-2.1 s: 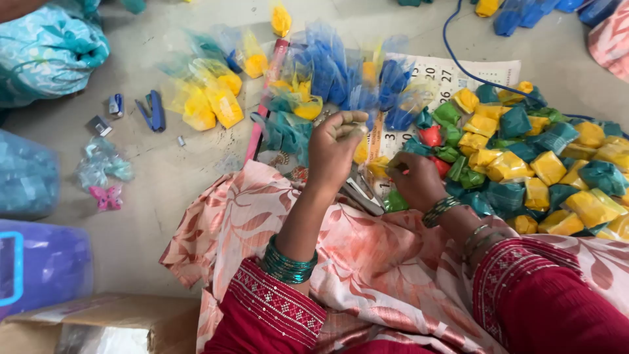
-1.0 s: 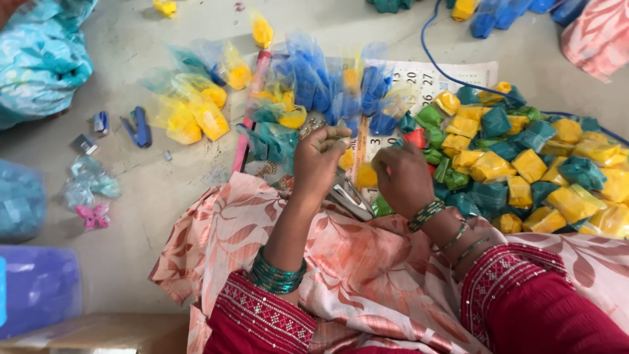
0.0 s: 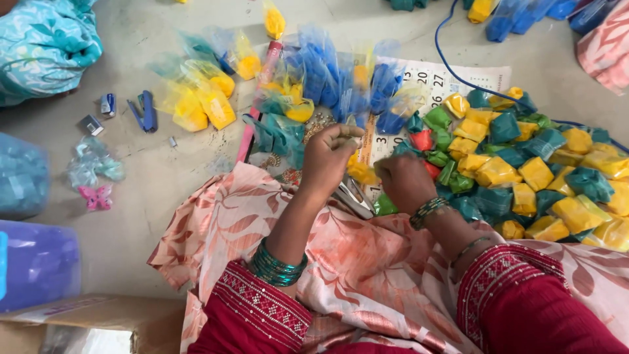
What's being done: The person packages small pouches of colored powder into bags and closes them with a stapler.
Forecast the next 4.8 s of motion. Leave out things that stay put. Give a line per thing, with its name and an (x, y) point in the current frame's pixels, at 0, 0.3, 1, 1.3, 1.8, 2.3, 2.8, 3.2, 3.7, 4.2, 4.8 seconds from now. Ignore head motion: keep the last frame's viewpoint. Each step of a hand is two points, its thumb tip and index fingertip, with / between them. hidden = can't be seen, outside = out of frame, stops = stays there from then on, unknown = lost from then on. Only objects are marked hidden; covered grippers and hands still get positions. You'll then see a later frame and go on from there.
yellow powder pouch: (365, 174) (372, 159) (389, 182) (388, 175) (399, 172) (394, 169) (402, 173) (404, 178) (400, 171) stops
left hand: (358, 143)/(362, 135) (378, 166)/(384, 140) (380, 153)/(388, 153) (387, 149)/(396, 153) (397, 147)/(403, 151) (388, 142)/(393, 149) (392, 150)/(400, 153) (381, 148)/(391, 153) (397, 152)/(395, 146) (392, 156)/(397, 152) (387, 149)/(392, 148)
right hand: (380, 173)/(381, 175) (386, 157)/(387, 151) (417, 179)/(407, 161) (420, 171)/(407, 151) (413, 156)/(411, 143) (415, 154)/(412, 138) (421, 148)/(419, 140) (424, 170)/(417, 154) (422, 159)/(413, 146) (413, 158)/(411, 147) (417, 156)/(417, 146)

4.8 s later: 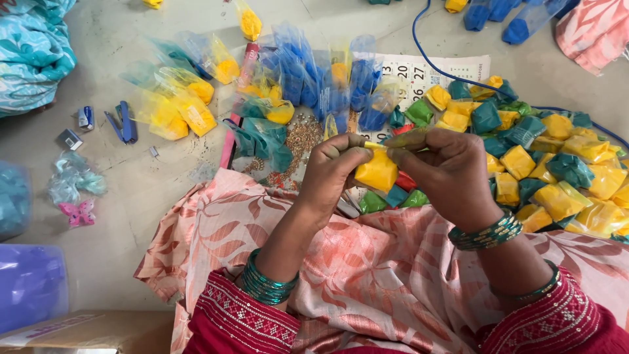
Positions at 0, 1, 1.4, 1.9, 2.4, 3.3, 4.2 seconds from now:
yellow powder pouch: (376, 169) (377, 168) (379, 168) (378, 169) (360, 151) (313, 148) (352, 166)
silver metal stapler: (347, 206) (347, 206) (347, 206) hidden hidden (330, 194) (379, 190)
left hand: (367, 150)/(372, 148) (358, 144)/(369, 149) (371, 153)/(372, 152) (378, 163)/(377, 152) (374, 150)/(376, 140) (324, 128)/(331, 126) (367, 163)/(366, 164)
right hand: (397, 155)/(396, 145) (399, 172)/(385, 158) (404, 167)/(387, 155) (398, 168)/(391, 159) (390, 158)/(387, 145) (323, 207)/(345, 189) (379, 207)/(363, 180)

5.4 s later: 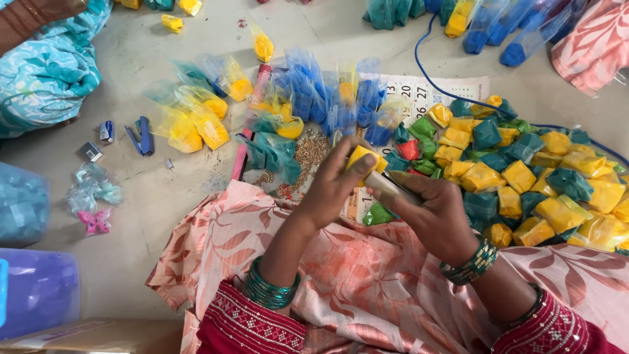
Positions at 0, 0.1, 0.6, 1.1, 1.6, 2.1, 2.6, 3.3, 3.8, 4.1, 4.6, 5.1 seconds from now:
yellow powder pouch: (366, 161) (362, 163) (336, 160) (512, 151) (523, 187) stops
yellow powder pouch: (341, 142) (341, 142) (341, 142) (341, 142) (341, 142) (361, 149) (391, 158) (409, 180) (402, 193) (399, 176) (413, 151) (408, 148)
silver metal stapler: (391, 188) (394, 189) (354, 214) (364, 226) stops
left hand: (370, 159)/(373, 155) (376, 161)/(370, 140) (328, 150)/(338, 139) (334, 142)/(344, 137) (300, 141)/(300, 133) (344, 153)/(347, 136) (377, 163)/(382, 148) (384, 177)/(383, 181) (386, 188)/(395, 188) (368, 162)/(391, 168) (386, 168)/(389, 175) (386, 170)/(398, 156)
right hand: (386, 196)/(385, 176) (382, 198)/(381, 178) (354, 216)/(368, 203) (533, 149)/(543, 161) (363, 172)/(357, 146) (393, 150)/(392, 146) (408, 145)/(409, 152) (428, 161)/(436, 152) (435, 173)/(432, 157) (436, 168)/(429, 158) (452, 146)/(453, 135) (448, 140)/(470, 78)

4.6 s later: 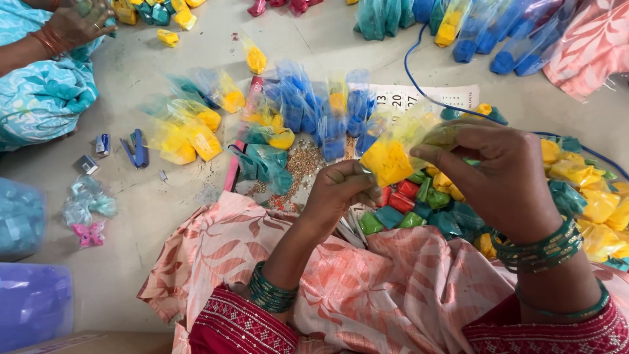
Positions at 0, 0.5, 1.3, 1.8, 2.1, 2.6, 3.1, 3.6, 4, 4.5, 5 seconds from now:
yellow powder pouch: (388, 160) (381, 157) (383, 155) (392, 157) (383, 165) (373, 169) (373, 168) (366, 190) (363, 192) (369, 197) (363, 201)
left hand: (369, 176)/(372, 183) (367, 178)/(378, 164) (378, 181)/(385, 168) (372, 180)/(360, 157) (373, 177)/(366, 166) (367, 172)/(362, 163) (363, 172)/(362, 161) (368, 184)/(356, 183) (368, 181)/(355, 178) (372, 179)/(361, 175) (364, 169)/(358, 163)
right hand: (423, 155)/(425, 144) (417, 149)/(436, 90) (394, 172)/(409, 150) (415, 161)/(419, 152) (390, 183)/(398, 147) (380, 192)/(389, 155) (380, 190)/(386, 154) (382, 186)/(381, 160) (386, 187)/(388, 167) (395, 172)/(397, 146) (381, 181)/(374, 164)

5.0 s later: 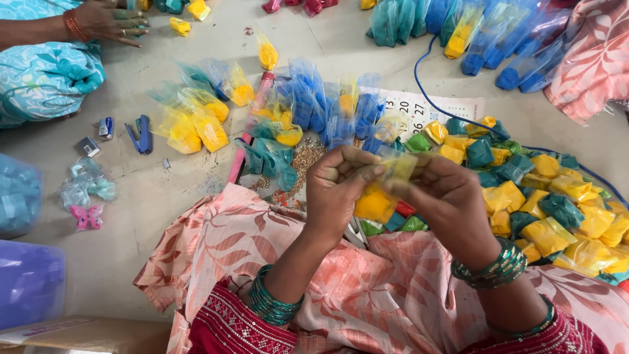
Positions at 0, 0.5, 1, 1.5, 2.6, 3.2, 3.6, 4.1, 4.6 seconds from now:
yellow powder pouch: (376, 201) (392, 203) (371, 212) (385, 214) (389, 206) (381, 186) (389, 208) (382, 205) (369, 189)
left hand: (377, 169)/(372, 162) (388, 182)/(392, 170) (383, 173)/(383, 167) (374, 171)/(382, 169) (374, 178)/(384, 175) (381, 172)/(381, 156) (384, 172)/(389, 164) (376, 172)/(382, 166) (371, 170)/(374, 152)
right hand: (395, 182)/(390, 165) (406, 174)/(407, 166) (402, 179)/(398, 169) (422, 170)/(402, 168) (415, 168)/(404, 167) (398, 175)/(389, 162) (406, 172)/(402, 162) (407, 180)/(393, 174) (388, 175)/(385, 167)

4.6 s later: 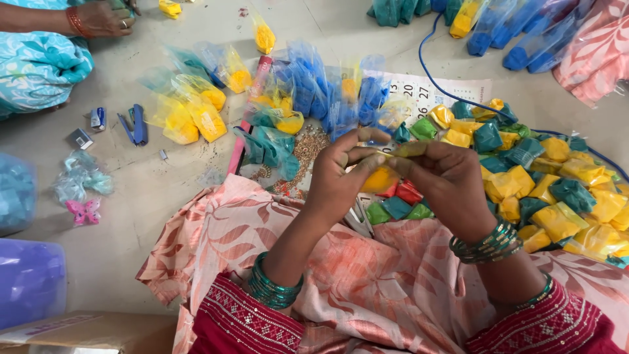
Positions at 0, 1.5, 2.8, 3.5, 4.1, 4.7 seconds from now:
yellow powder pouch: (379, 178) (366, 170) (360, 159) (383, 182) (384, 176) (379, 169)
left hand: (382, 159)/(385, 139) (340, 132)/(346, 125) (344, 134)/(352, 128) (381, 158)/(388, 164) (377, 151)/(386, 154) (376, 147)/(379, 146)
right hand: (398, 164)/(395, 155) (378, 164)/(381, 163) (376, 162)/(377, 167) (401, 161)/(401, 154) (410, 173)/(392, 157) (397, 154)/(390, 146)

